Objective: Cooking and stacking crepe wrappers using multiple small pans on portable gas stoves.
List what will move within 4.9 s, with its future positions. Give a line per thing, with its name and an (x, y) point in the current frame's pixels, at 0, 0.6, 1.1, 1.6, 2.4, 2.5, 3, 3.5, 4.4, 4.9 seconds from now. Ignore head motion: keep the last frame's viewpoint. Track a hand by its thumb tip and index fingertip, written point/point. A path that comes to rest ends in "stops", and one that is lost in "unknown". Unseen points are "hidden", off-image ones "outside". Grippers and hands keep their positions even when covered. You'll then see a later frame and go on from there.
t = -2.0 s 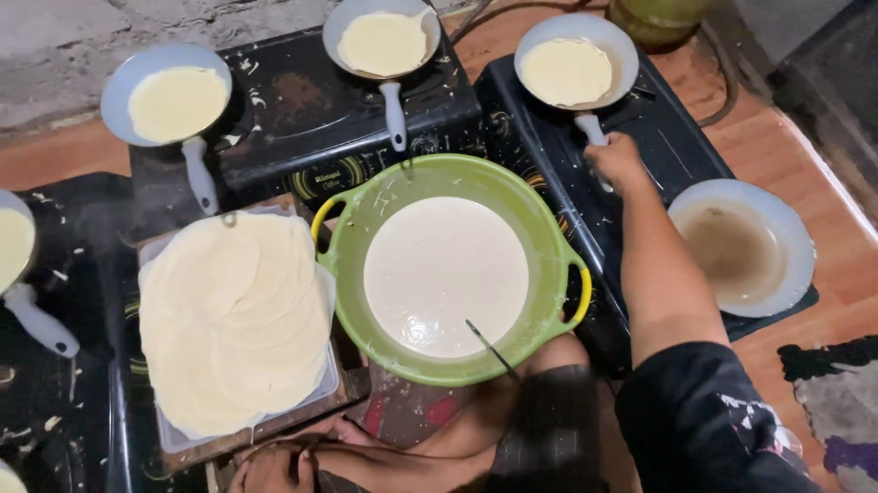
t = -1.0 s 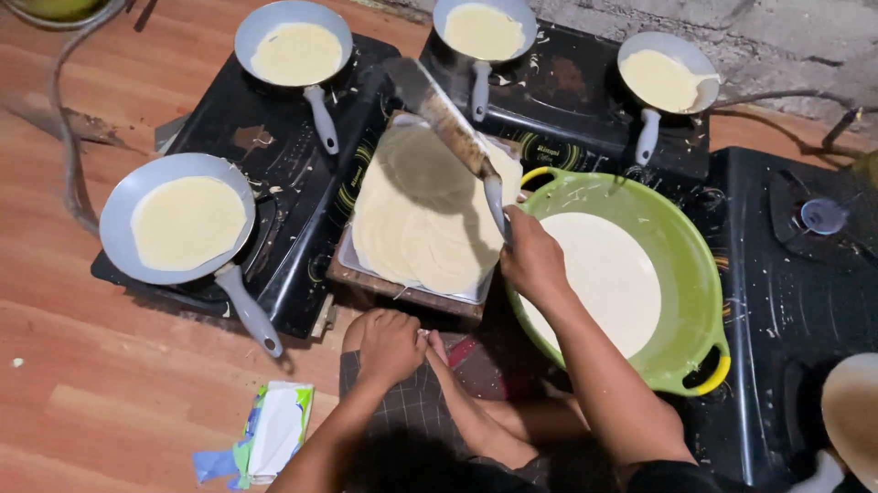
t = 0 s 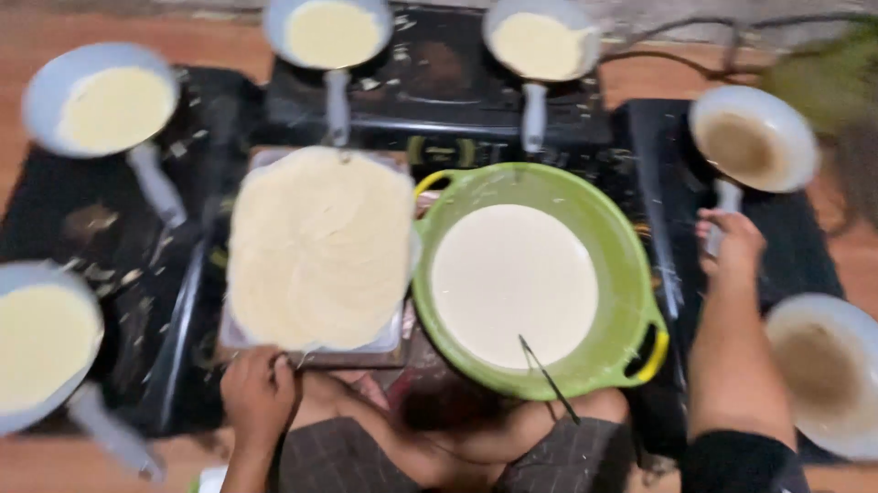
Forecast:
grey frying pan with brown stain: (753, 138) hidden hidden (730, 145) stops
grey frying pan with dark scorched centre: (540, 38) (540, 38) (536, 34) (298, 172) (489, 13) (525, 31) (538, 41) stops
blue-grey frying pan: (328, 30) (328, 30) (328, 30) (328, 30) (328, 30) (328, 30) (328, 30) (320, 45) (273, 124) (315, 59)
left hand: (281, 360)/(282, 353) (248, 300)/(185, 294) (244, 286)/(246, 289) (278, 404)/(251, 377) (312, 394)/(310, 384) (313, 389)/(309, 378) (293, 383)/(293, 387) (270, 398)/(275, 389) (197, 319)/(196, 310) (260, 402)/(254, 382)
right hand: (715, 217)/(718, 214) (598, 112)/(607, 105) (530, 131)/(534, 135) (425, 285)/(410, 262) (508, 134)/(505, 135) (529, 117)/(529, 124) (486, 84)/(495, 69) (335, 125)/(341, 129) (373, 319)/(373, 265) (370, 220)/(378, 186)

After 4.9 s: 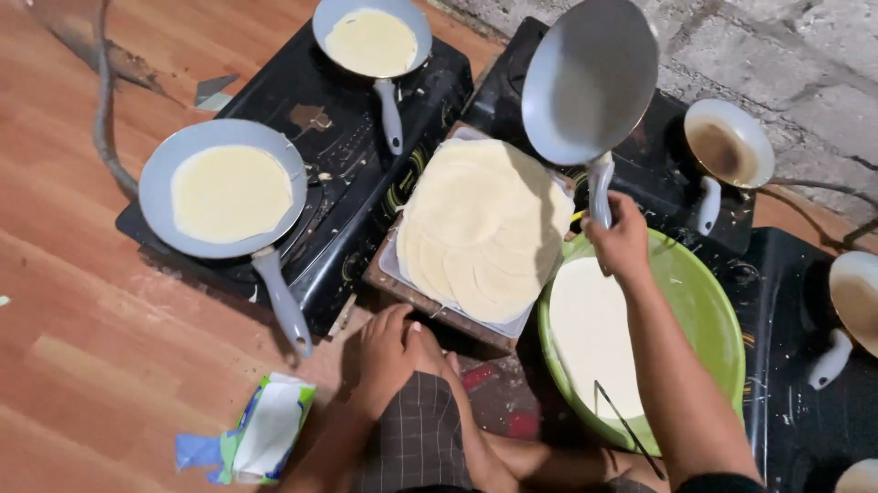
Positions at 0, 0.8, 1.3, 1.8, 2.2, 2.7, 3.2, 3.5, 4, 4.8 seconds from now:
blue-grey frying pan: (590, 79) (570, 56) stops
blue-grey frying pan: (372, 36) (372, 36) (369, 49) (481, 129) (518, 136) (406, 78) (369, 29) stops
large blue-grey frying pan: (222, 188) (222, 188) (222, 188) (222, 188) (222, 188) (222, 188) (222, 188) (221, 182) (309, 201) (340, 188)
left hand: (417, 328)/(414, 309) (418, 307)/(412, 320) (406, 307)/(401, 319) (420, 328)/(420, 324) (426, 338)/(422, 335) (427, 320)/(407, 337) (416, 312)/(399, 329) (403, 356)/(393, 364) (413, 348)/(404, 344) (424, 334)/(415, 337)
right hand: (585, 221)/(599, 198) (559, 104)/(566, 104) (382, 139)/(385, 136) (542, 286)/(543, 254) (565, 297)/(577, 261) (442, 173)/(441, 170) (389, 115)/(406, 103) (274, 294)/(282, 275) (413, 341)/(407, 314) (442, 315)/(436, 283)

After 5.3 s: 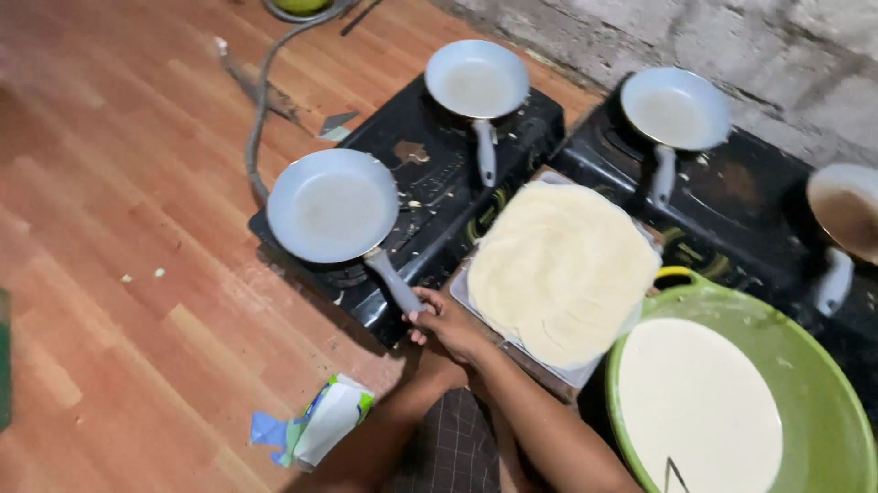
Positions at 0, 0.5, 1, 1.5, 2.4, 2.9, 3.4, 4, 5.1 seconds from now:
grey frying pan with brown stain: outside outside outside outside (751, 361) outside (792, 442) (806, 487) outside
large blue-grey frying pan: (332, 205) (384, 254) stops
metal ladle with black handle: (676, 474) (676, 474) outside outside outside outside outside outside outside
left hand: (454, 343)/(449, 338) outside outside outside (663, 454)/(642, 420) outside (719, 487)/(696, 471) outside outside
right hand: (414, 318)/(414, 294) outside outside outside outside outside outside outside outside

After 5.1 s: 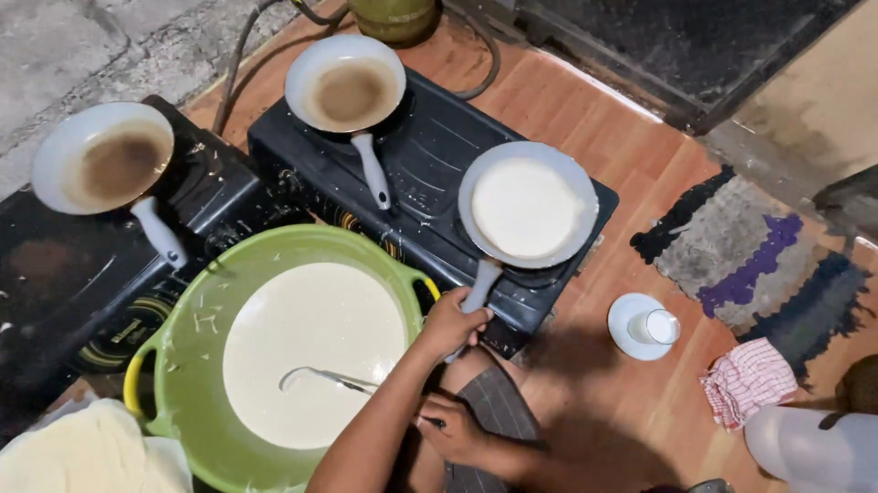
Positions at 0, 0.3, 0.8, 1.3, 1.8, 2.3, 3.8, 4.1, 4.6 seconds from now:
grey frying pan with brown stain: (346, 84) (346, 84) (318, 102) (170, 378) (313, 391) (261, 389) (339, 82) (339, 89) (339, 89)
grey frying pan with dark scorched centre: (103, 159) (103, 159) (103, 159) (103, 159) (103, 159) (103, 159) (103, 159) (103, 159) (47, 274)
metal ladle with black handle: (350, 383) (338, 365) (385, 380) (362, 379) (284, 466) (276, 460) (349, 388) (338, 378) (362, 362)
left hand: (489, 313)/(484, 307) (481, 265)/(467, 245) (350, 212)/(344, 215) outside outside outside (360, 164)/(349, 164) (195, 206)/(136, 201) (144, 419)/(140, 407)
right hand: (418, 416)/(416, 423) (414, 408)/(405, 405) (426, 405)/(415, 399) (414, 360)/(406, 360) (372, 488)/(361, 485) outside (407, 388)/(398, 386) (400, 396)/(398, 391) (400, 357)/(394, 356)

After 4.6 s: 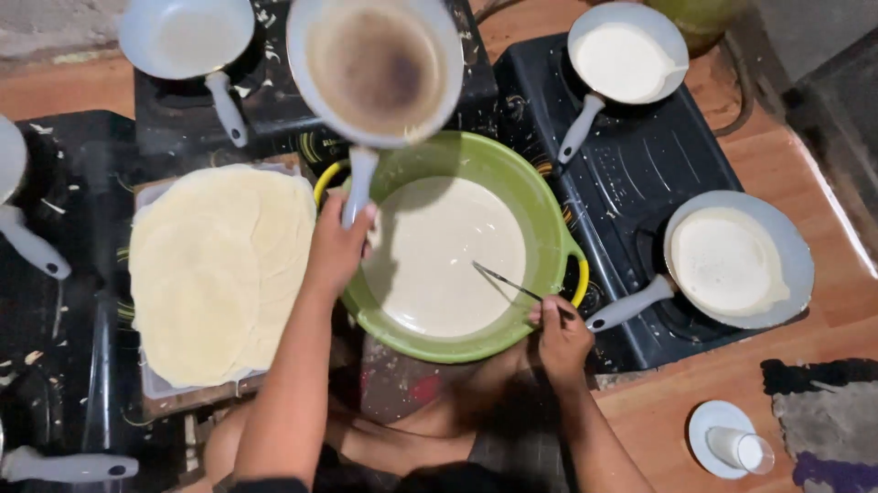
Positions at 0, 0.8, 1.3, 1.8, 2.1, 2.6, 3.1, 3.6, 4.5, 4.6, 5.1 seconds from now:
grey frying pan with dark scorched centre: (375, 66) (464, 242) (428, 234) (433, 247) (482, 156) (396, 6) (404, 18) stops
blue-grey frying pan: (187, 34) (187, 34) (187, 34) (187, 34) (187, 34) (187, 34) (184, 41) (163, 53) (145, 77) (148, 93) (343, 220)
metal ladle with black handle: (513, 286) (516, 299) (496, 304) (538, 278) (562, 260) (487, 289) (480, 276) (480, 295) (491, 294) (499, 293) (503, 299)
left hand: (372, 211)/(364, 202) (396, 368)/(397, 342) (398, 320)/(393, 320) (377, 403)/(377, 376) (380, 298)/(385, 270) (406, 86)/(401, 87) (237, 109)/(209, 106) (238, 113)/(241, 133) (169, 202)/(146, 194) (176, 224)/(153, 207) (345, 369)/(328, 346)
right hand: (549, 303)/(543, 299) (583, 389)/(581, 372) (571, 391)/(561, 379) (626, 401)/(626, 372) (648, 377)/(647, 357) (539, 338)/(534, 334) (516, 326)/(509, 319) (515, 327)/(512, 317) (529, 324)/(528, 316) (533, 322)/(532, 316) (588, 304)/(576, 304)

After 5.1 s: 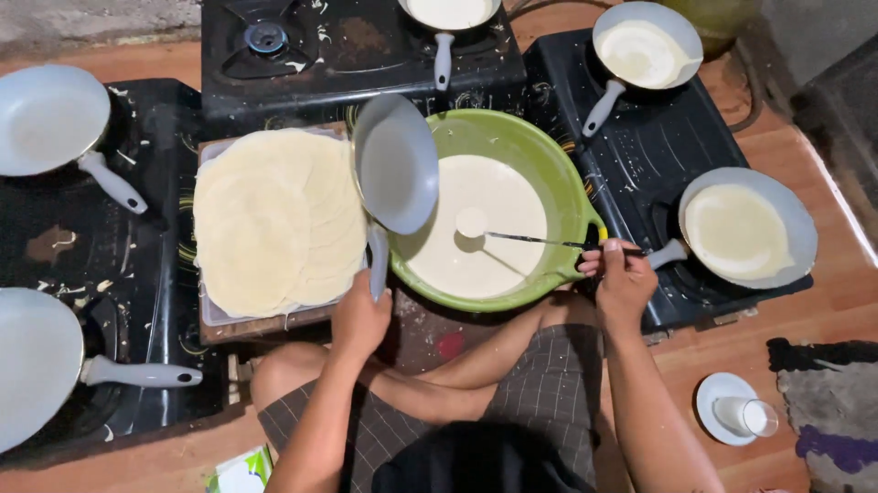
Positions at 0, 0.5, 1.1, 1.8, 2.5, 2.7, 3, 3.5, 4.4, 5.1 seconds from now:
blue-grey frying pan: (395, 163) (498, 217) (448, 203) (483, 152) (249, 12) (252, 28) stops
blue-grey frying pan: (47, 120) (47, 120) (47, 120) (47, 120) (47, 120) (47, 120) (46, 124) (110, 78) (489, 221) (439, 197)
metal ladle with black handle: (535, 240) (560, 220) (535, 208) (541, 172) (523, 261) (526, 263) (531, 266) (526, 255) (547, 224) (524, 215)
left hand: (393, 292)/(375, 276) (437, 333)/(436, 308) (425, 279)/(421, 281) (400, 317)/(398, 282) (289, 86)/(279, 83) (238, 81)/(214, 89) (131, 192)/(106, 202) (192, 220)/(185, 228) (430, 339)/(424, 320) (419, 278)/(406, 275)
right hand: (614, 242)/(603, 244) (631, 276)/(626, 268) (602, 274)/(595, 264) (636, 274)/(636, 258) (590, 287)/(584, 278) unknown

